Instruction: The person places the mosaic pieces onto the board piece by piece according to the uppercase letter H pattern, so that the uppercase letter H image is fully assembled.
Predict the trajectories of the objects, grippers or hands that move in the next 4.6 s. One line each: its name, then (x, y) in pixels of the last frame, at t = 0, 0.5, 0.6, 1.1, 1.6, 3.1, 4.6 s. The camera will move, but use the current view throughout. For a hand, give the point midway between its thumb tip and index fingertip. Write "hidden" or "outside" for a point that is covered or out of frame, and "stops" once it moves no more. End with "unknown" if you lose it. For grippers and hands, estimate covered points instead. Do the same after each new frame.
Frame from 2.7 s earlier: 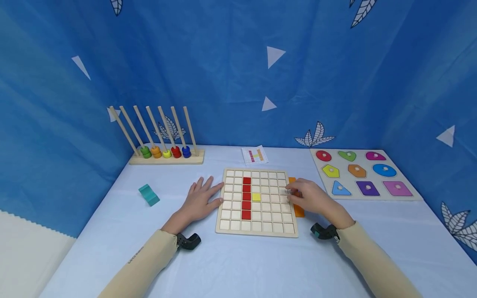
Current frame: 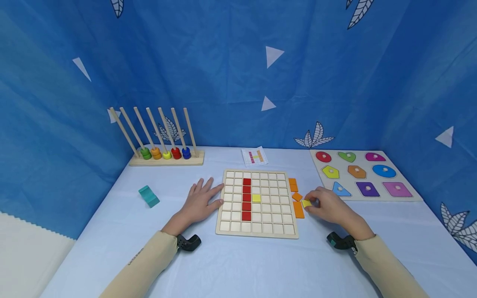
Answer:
yellow square tile: (306, 204) (307, 204) (307, 204) (307, 204) (307, 204) (300, 199) (268, 197)
right hand: (306, 207) (306, 209) (306, 209) (306, 208) (307, 207) (299, 203) (266, 201)

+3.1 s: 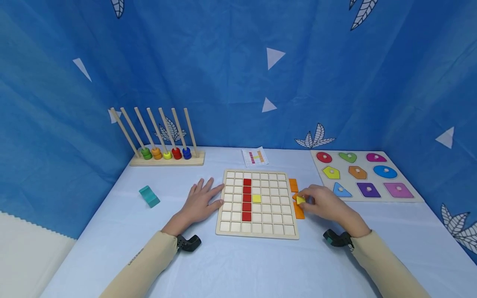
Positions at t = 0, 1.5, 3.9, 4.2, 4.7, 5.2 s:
yellow square tile: (300, 199) (268, 197) stops
right hand: (299, 204) (266, 201) stops

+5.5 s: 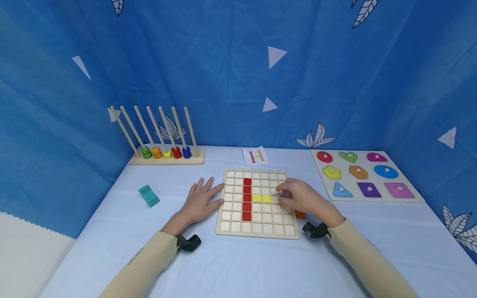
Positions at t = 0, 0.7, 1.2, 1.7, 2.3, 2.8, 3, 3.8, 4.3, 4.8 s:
right hand: (278, 198) (296, 198) (297, 197) (296, 198) (297, 198) (301, 200) stops

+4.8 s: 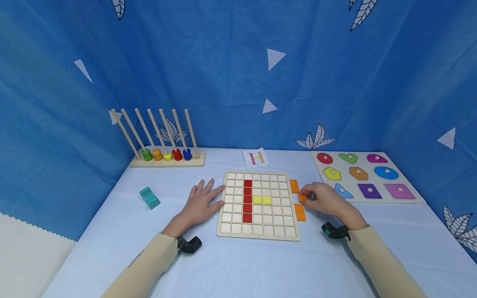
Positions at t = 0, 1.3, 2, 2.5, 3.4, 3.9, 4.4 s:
orange square tile: (303, 198) (301, 196) (286, 187) (279, 184) (274, 184) stops
right hand: (302, 201) (299, 199) (285, 190) (278, 187) stops

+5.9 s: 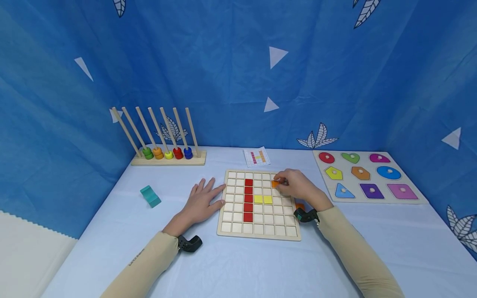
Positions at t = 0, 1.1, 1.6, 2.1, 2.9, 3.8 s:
right hand: (275, 185) (293, 183) (295, 185) (297, 191) (297, 193) (297, 195)

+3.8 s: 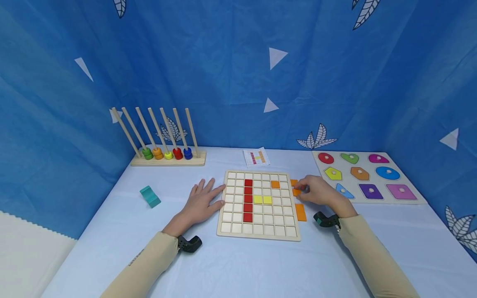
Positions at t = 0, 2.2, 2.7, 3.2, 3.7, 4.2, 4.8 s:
orange square tile: (297, 192) (296, 189) (292, 189) (284, 188) (279, 191) stops
right hand: (297, 195) (297, 191) (291, 190) (283, 192) (278, 193) stops

